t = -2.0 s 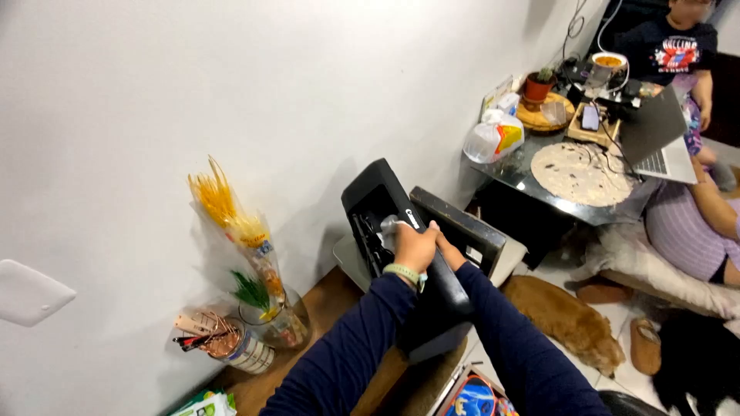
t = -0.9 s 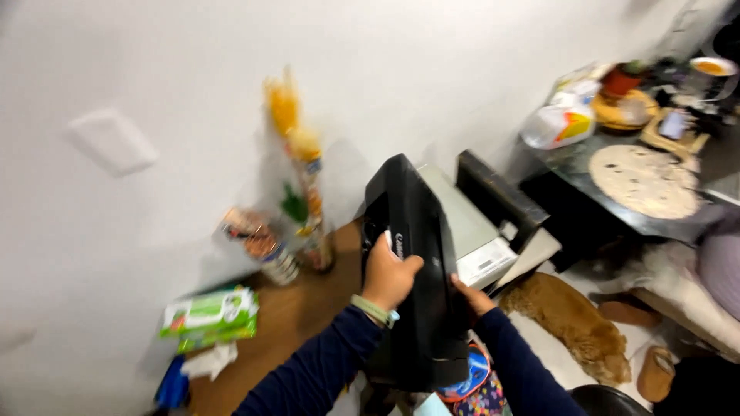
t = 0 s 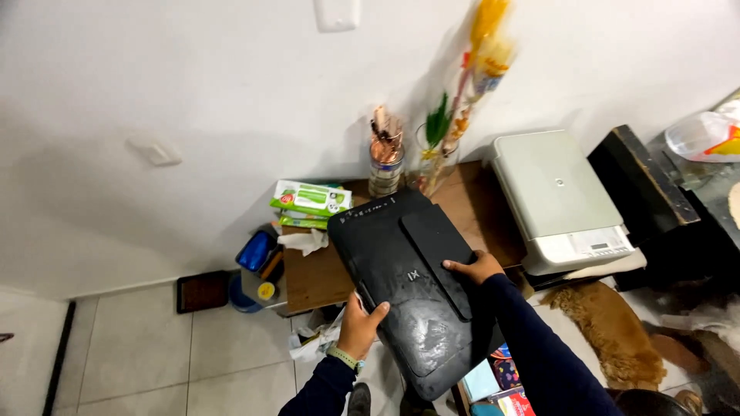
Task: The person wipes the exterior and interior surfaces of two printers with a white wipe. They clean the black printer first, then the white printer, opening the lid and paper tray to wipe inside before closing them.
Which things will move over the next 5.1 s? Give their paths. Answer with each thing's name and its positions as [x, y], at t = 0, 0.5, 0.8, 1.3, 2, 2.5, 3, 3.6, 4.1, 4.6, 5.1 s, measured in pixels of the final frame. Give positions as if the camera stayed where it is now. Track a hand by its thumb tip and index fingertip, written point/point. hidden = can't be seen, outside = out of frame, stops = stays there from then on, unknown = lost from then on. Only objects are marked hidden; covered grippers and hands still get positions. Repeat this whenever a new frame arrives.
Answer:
black Canon printer: [412, 289] [401, 282] [401, 272] [405, 277] [391, 262] [395, 248] stops
white cleaning wipe: [360, 300] [341, 276] [350, 247] [371, 229] [376, 243] [402, 235] [417, 206] [367, 217] [437, 206] [461, 255] [454, 241]
left hand: [385, 303]/[375, 288] [358, 285]/[352, 270] [364, 259]/[359, 248] [375, 240]/[372, 226] [372, 258]/[378, 256] [399, 257]/[408, 239] [441, 225]/[430, 200] [406, 230]/[375, 210] [450, 231]/[451, 208] [475, 296]/[476, 264] [470, 275]/[466, 243]
right hand: [442, 264]/[463, 263] [435, 278]/[459, 280] [440, 286]/[453, 295] [417, 308]/[417, 316] [397, 299]/[386, 315] [433, 275]/[463, 255] [438, 264]/[460, 249] [440, 263]/[460, 249] [471, 275]/[480, 261] [504, 283]/[469, 272] [505, 280]/[467, 269]

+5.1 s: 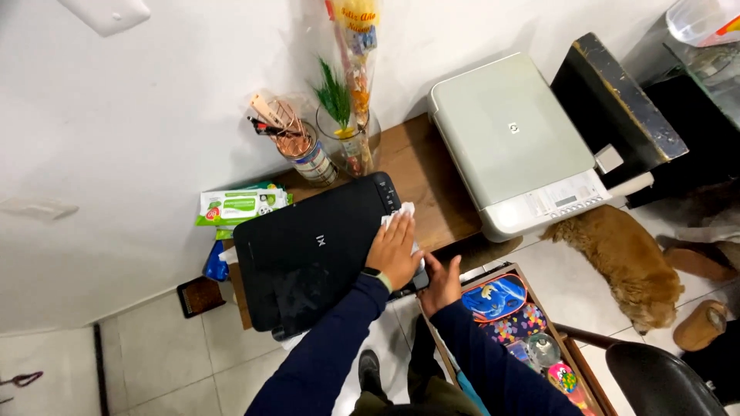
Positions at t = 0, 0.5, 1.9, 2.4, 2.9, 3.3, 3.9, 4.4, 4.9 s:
white cleaning wipe: [400, 220] [406, 280] [332, 250] [257, 301] [246, 238] [250, 243] [266, 304] [279, 300] [339, 293]
left hand: [424, 254]/[413, 219] [424, 308]/[434, 297] [372, 268]/[354, 239] [307, 306]/[269, 289] [292, 244]/[260, 225] [292, 253]/[265, 235] [302, 322]/[275, 298] [324, 318]/[290, 298] [365, 302]/[361, 280]
right hand: [460, 255]/[422, 246] [470, 256]/[435, 245] [403, 243]/[430, 226] [344, 261]/[340, 234] [312, 266]/[314, 239] [314, 265]/[314, 240] [320, 262]/[317, 238] [397, 268]/[388, 253] [417, 277]/[417, 257]

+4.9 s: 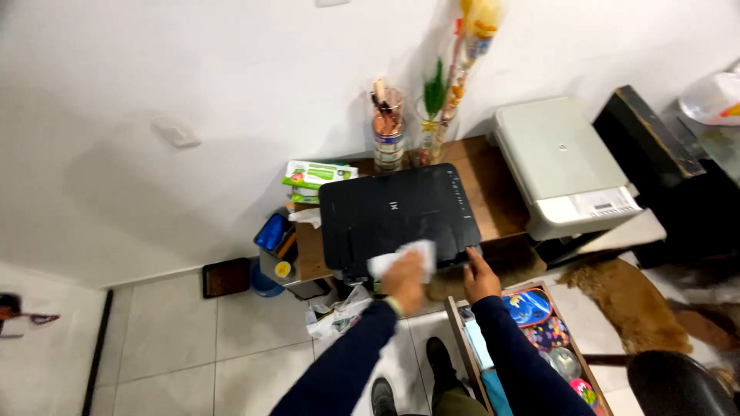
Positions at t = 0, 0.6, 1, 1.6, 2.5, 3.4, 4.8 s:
white cleaning wipe: [404, 260] [434, 254] [436, 260] [497, 268] [470, 268] stops
left hand: [427, 269]/[423, 253] [451, 280]/[463, 254] [476, 271]/[473, 271] [457, 250]/[453, 228] [454, 258]/[446, 229] stops
right hand: [466, 265]/[468, 248] [465, 273]/[467, 269] [478, 276]/[477, 265] [498, 269]/[502, 265] [474, 276]/[466, 267] [480, 261]/[480, 266] [472, 267]/[474, 266]

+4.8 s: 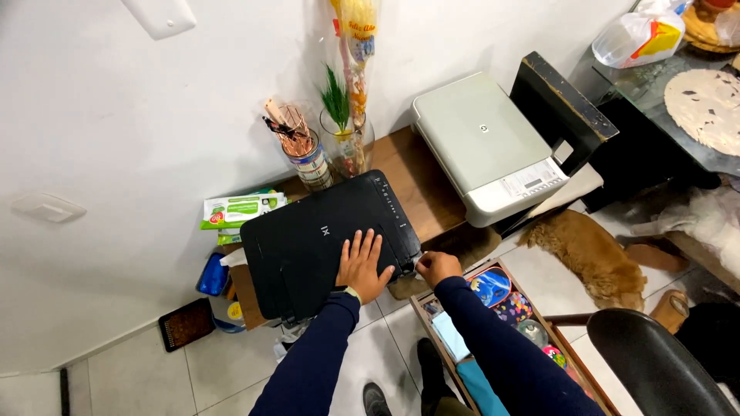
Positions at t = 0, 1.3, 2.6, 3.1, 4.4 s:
white cleaning wipe: [419, 265] [424, 261] [397, 237] [394, 231] [422, 247]
right hand: [419, 264]/[421, 263] [422, 262]/[424, 255] [394, 241]/[415, 215] [388, 234]/[416, 211] [423, 256]/[425, 246]

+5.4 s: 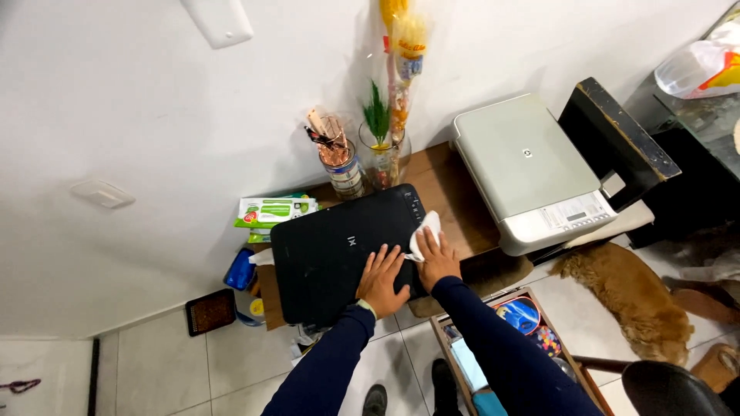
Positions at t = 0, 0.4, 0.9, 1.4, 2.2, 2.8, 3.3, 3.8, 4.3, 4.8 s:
white cleaning wipe: [424, 233] [403, 241] [313, 273] [344, 270] [297, 300] [289, 247] [291, 269] [327, 320] [339, 297] [381, 287]
left hand: [407, 288]/[404, 256] [312, 277]/[322, 266] [262, 328]/[271, 318] [265, 329]/[274, 322] [306, 319]/[302, 300] [300, 263]/[294, 247] [294, 289]/[292, 268] [324, 325]/[325, 326] [334, 308]/[336, 302] [392, 336]/[389, 295]
right hand: [418, 260]/[417, 234] [380, 267]/[388, 242] [307, 312]/[303, 286] [331, 300]/[338, 271] [317, 298]/[310, 293] [340, 284]/[331, 272] [363, 305]/[360, 296] [359, 312]/[353, 306] [379, 314]/[375, 302] [406, 310]/[399, 296]

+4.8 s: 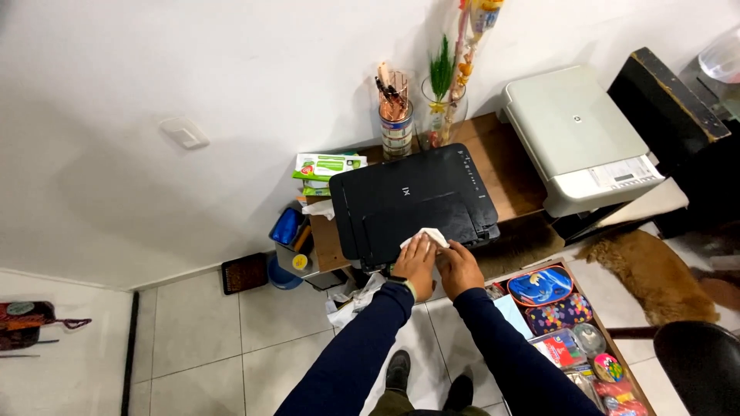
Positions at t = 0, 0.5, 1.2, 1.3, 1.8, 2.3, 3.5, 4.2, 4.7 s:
white cleaning wipe: [425, 238] [408, 246] [472, 235] [502, 241] [549, 189] [582, 178] [658, 152] [641, 143] [663, 124]
left hand: [434, 283]/[433, 246] [427, 291]/[414, 249] [468, 245]/[465, 238] [495, 244]/[494, 236] [534, 168]/[542, 168] [569, 137]/[573, 146] [670, 125]/[680, 112] [632, 112]/[635, 105] [657, 106]/[661, 89]
right hand: [447, 263]/[440, 251] [474, 261]/[469, 245] [553, 275]/[556, 258] [551, 262]/[560, 243] [564, 189]/[563, 207] [597, 172]/[596, 179] [645, 170]/[670, 143] [711, 127]/[708, 131] [674, 138]/[698, 116]

